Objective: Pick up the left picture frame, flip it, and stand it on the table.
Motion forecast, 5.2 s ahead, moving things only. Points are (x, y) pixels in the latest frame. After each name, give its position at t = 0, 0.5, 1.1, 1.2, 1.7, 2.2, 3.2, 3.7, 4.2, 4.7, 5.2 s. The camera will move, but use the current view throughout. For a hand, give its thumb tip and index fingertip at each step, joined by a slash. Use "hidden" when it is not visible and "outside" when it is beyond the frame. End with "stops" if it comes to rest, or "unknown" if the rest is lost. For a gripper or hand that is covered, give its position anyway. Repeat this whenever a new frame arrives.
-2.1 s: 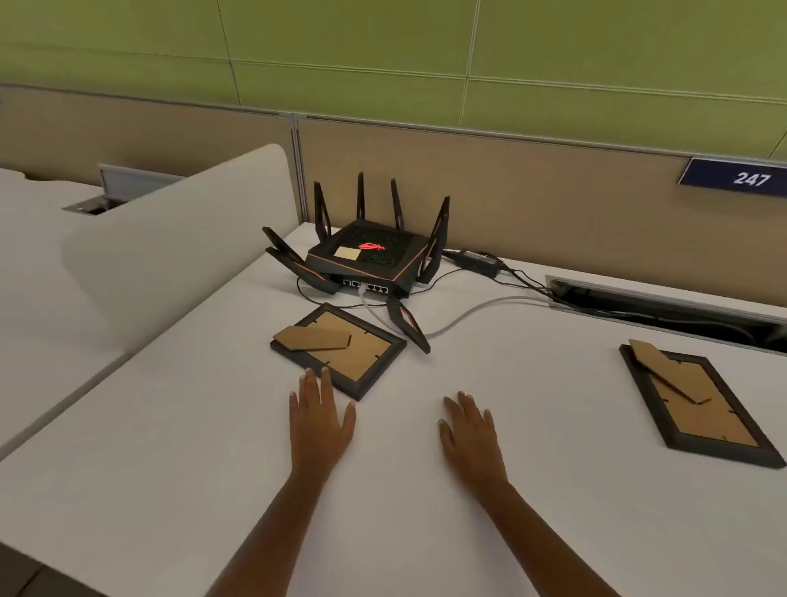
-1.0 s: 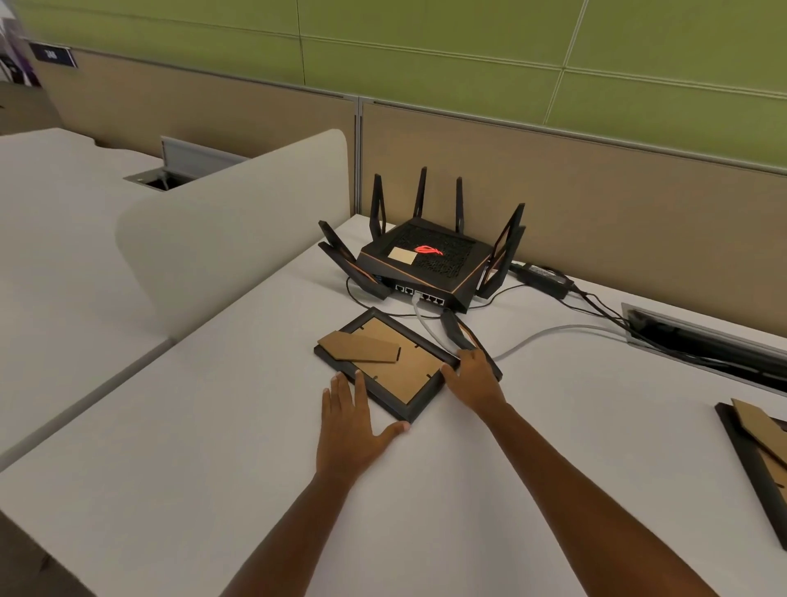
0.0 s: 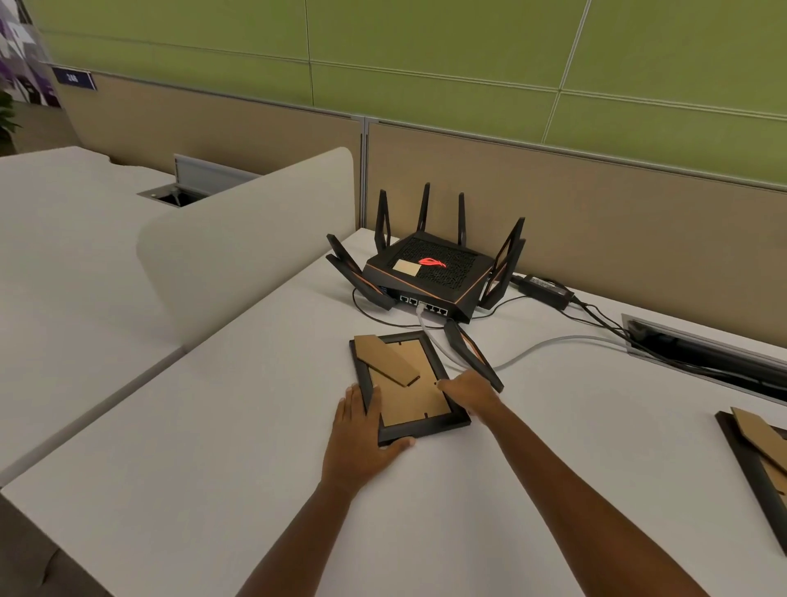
dark wooden picture frame with donut print: (408, 384) (407, 383) (404, 372) (413, 365) (443, 351) (486, 368) (578, 431) (588, 441) (589, 438) (602, 443) (602, 443)
left hand: (414, 437)/(373, 379) (413, 432)/(366, 380) (355, 394)/(356, 367) (361, 382)/(361, 360) (405, 334)/(401, 320) (438, 327)/(441, 323) (502, 382)/(555, 409) (523, 379)/(572, 406) (527, 381)/(578, 410) (578, 406)/(557, 373) (766, 573)/(772, 520)
right hand: (440, 382)/(453, 392) (441, 402)/(446, 403) (441, 375)/(439, 382) (450, 363)/(447, 373) (529, 314)/(497, 356) (524, 386)/(511, 382) (633, 454)/(610, 448) (643, 470)/(628, 449) (635, 465)/(621, 445) (672, 487)/(660, 468) outside

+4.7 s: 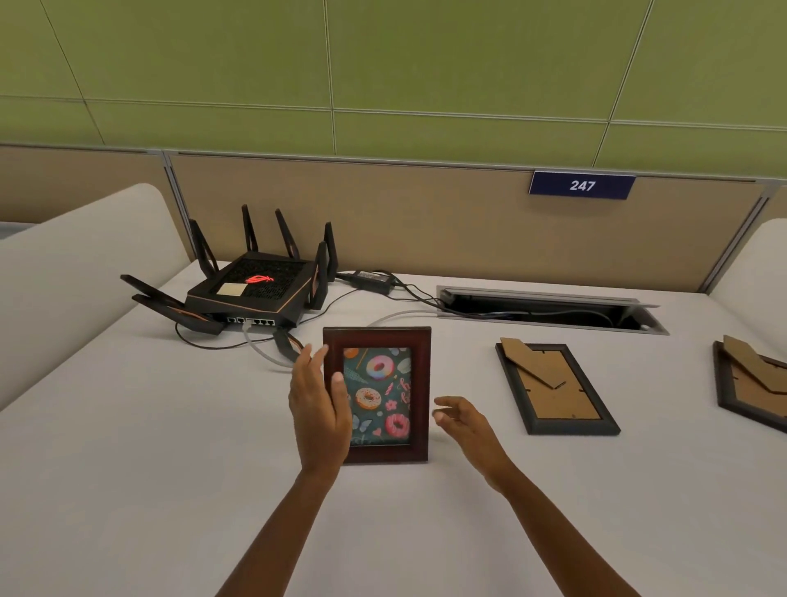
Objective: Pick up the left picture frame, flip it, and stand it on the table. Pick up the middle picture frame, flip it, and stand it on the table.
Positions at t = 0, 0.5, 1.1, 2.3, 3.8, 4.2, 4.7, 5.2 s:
dark wooden picture frame with flower print: (555, 386) (555, 386) (546, 387) (577, 386) (530, 395) stops
left hand: (334, 372)/(324, 350) (487, 451)/(487, 411) (555, 418)/(524, 398) (566, 388)/(570, 390) (458, 365)/(493, 363) (462, 364)/(492, 365) (616, 381)/(579, 335) (698, 423)/(682, 378)
right hand: (436, 412)/(433, 400) (544, 428)/(538, 418) (595, 421)/(602, 404) (638, 408)/(629, 384) (565, 386)/(557, 375) (562, 386)/(556, 377) (595, 394)/(590, 380) (731, 427)/(727, 417)

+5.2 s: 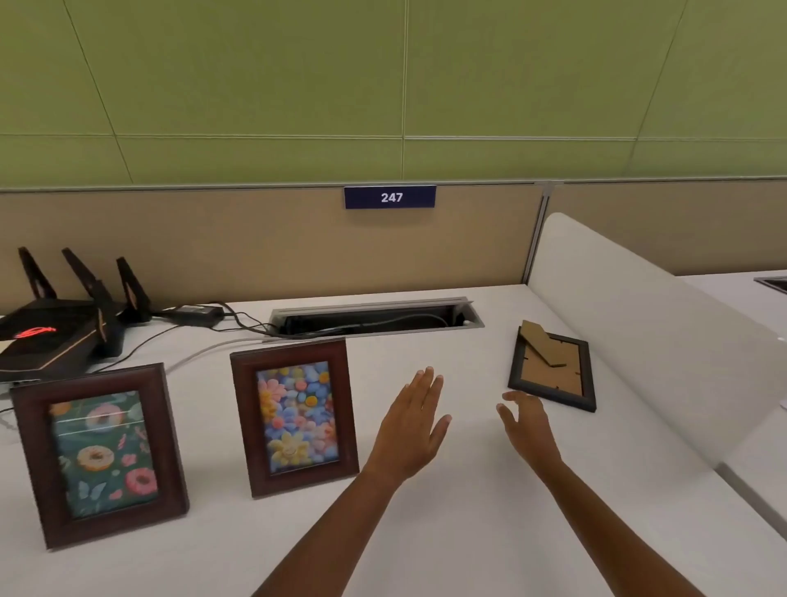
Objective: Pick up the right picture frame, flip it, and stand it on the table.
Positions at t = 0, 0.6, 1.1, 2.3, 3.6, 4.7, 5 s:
dark wooden picture frame with birthday print: (552, 366) (555, 358) (557, 358) (569, 367) (455, 379) (450, 391) (454, 391)
left hand: (449, 412)/(440, 371) (508, 377)/(490, 368) (528, 367)/(510, 362) (529, 355)/(527, 357) (391, 354)/(430, 358) (388, 362)/(396, 362) (405, 362)/(382, 346)
right hand: (500, 408)/(502, 398) (581, 399)/(597, 392) (592, 396)/(588, 399) (585, 383)/(584, 366) (492, 368)/(482, 367) (483, 382)/(476, 380) (514, 355)/(514, 347)

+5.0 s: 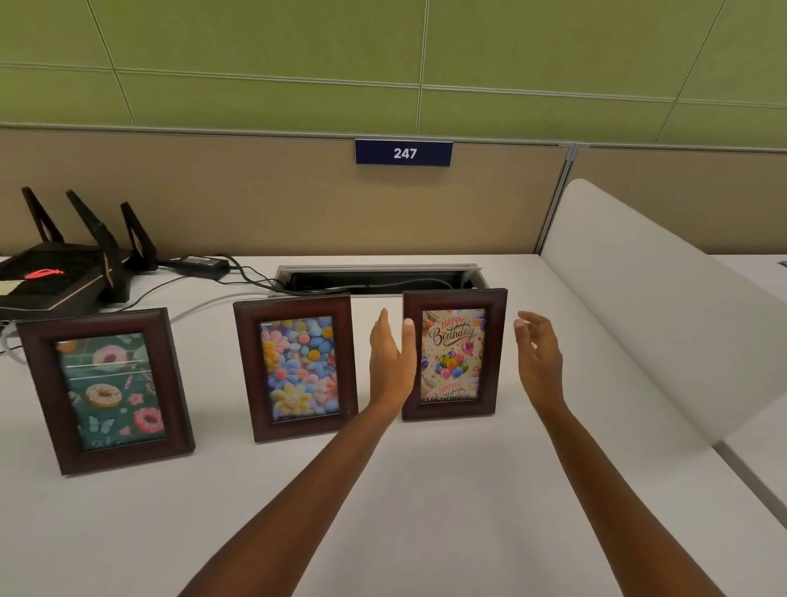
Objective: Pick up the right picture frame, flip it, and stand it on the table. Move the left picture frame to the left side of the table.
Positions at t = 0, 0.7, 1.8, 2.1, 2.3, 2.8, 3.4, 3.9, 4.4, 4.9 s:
dark wooden picture frame with donut print: (111, 390) (111, 390) (122, 389) (123, 388) (121, 387) outside outside outside stops
left hand: (408, 323)/(386, 306) (301, 304)/(280, 258) (34, 391)/(57, 380) (50, 391)/(97, 395) (53, 392)/(83, 397) outside outside outside outside outside
right hand: (520, 322)/(520, 314) (343, 284)/(353, 250) (153, 399)/(184, 378) (149, 412)/(168, 392) (156, 405)/(170, 389) (46, 373)/(44, 355) outside outside outside outside

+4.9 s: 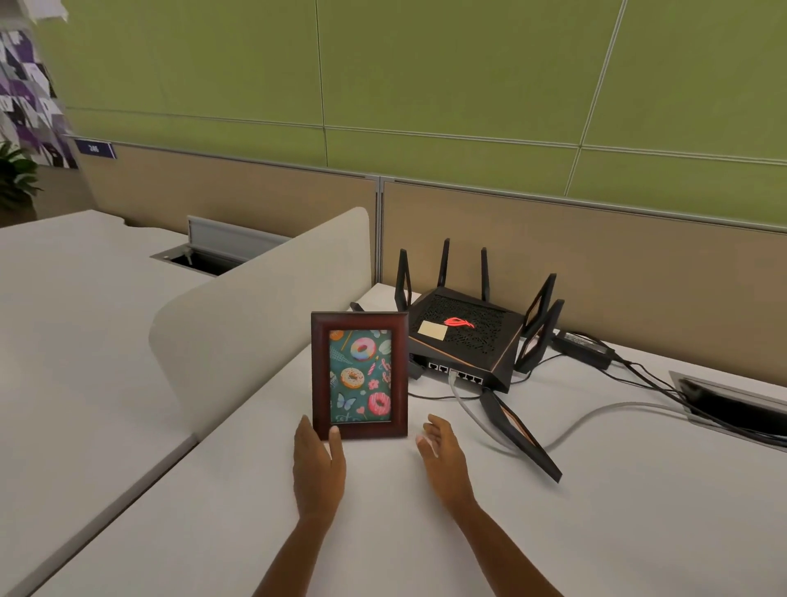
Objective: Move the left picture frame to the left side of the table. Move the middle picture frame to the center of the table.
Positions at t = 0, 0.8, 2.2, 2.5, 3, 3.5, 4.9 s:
dark wooden picture frame with flower print: outside outside outside outside outside (758, 455) (750, 433)
left hand: (332, 432)/(306, 421) (524, 500)/(487, 464) outside outside outside (722, 466)/(706, 461) (692, 451)/(680, 453)
right hand: (421, 439)/(428, 418) (601, 533)/(591, 492) outside outside outside outside (774, 453)/(773, 440)

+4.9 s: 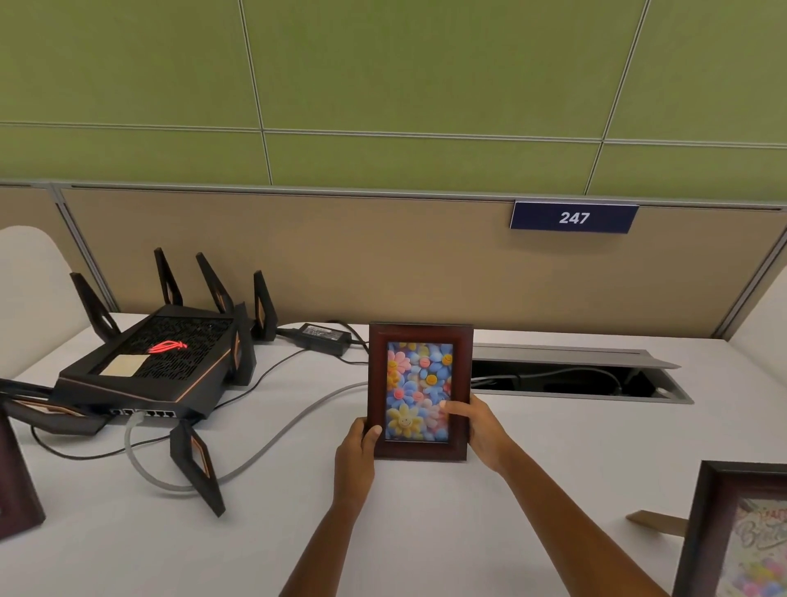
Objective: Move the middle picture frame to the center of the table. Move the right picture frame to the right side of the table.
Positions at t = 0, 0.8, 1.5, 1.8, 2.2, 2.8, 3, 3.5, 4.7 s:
dark wooden picture frame with birthday print: (759, 558) (759, 558) (759, 558) (759, 558) (759, 558) (748, 554) (743, 550) outside outside
left hand: (373, 425)/(374, 427) (387, 467)/(353, 438) (435, 544)/(394, 512) (532, 538)/(485, 488) (695, 529)/(637, 477) (676, 580)/(634, 549) (669, 577)/(631, 555) (712, 522)/(677, 508) (745, 426)/(714, 425)
right hand: (436, 404)/(437, 392) (455, 477)/(469, 447) (471, 560)/(465, 509) (552, 529)/(537, 465) outside (779, 545)/(733, 520) (762, 543)/(734, 524) outside outside

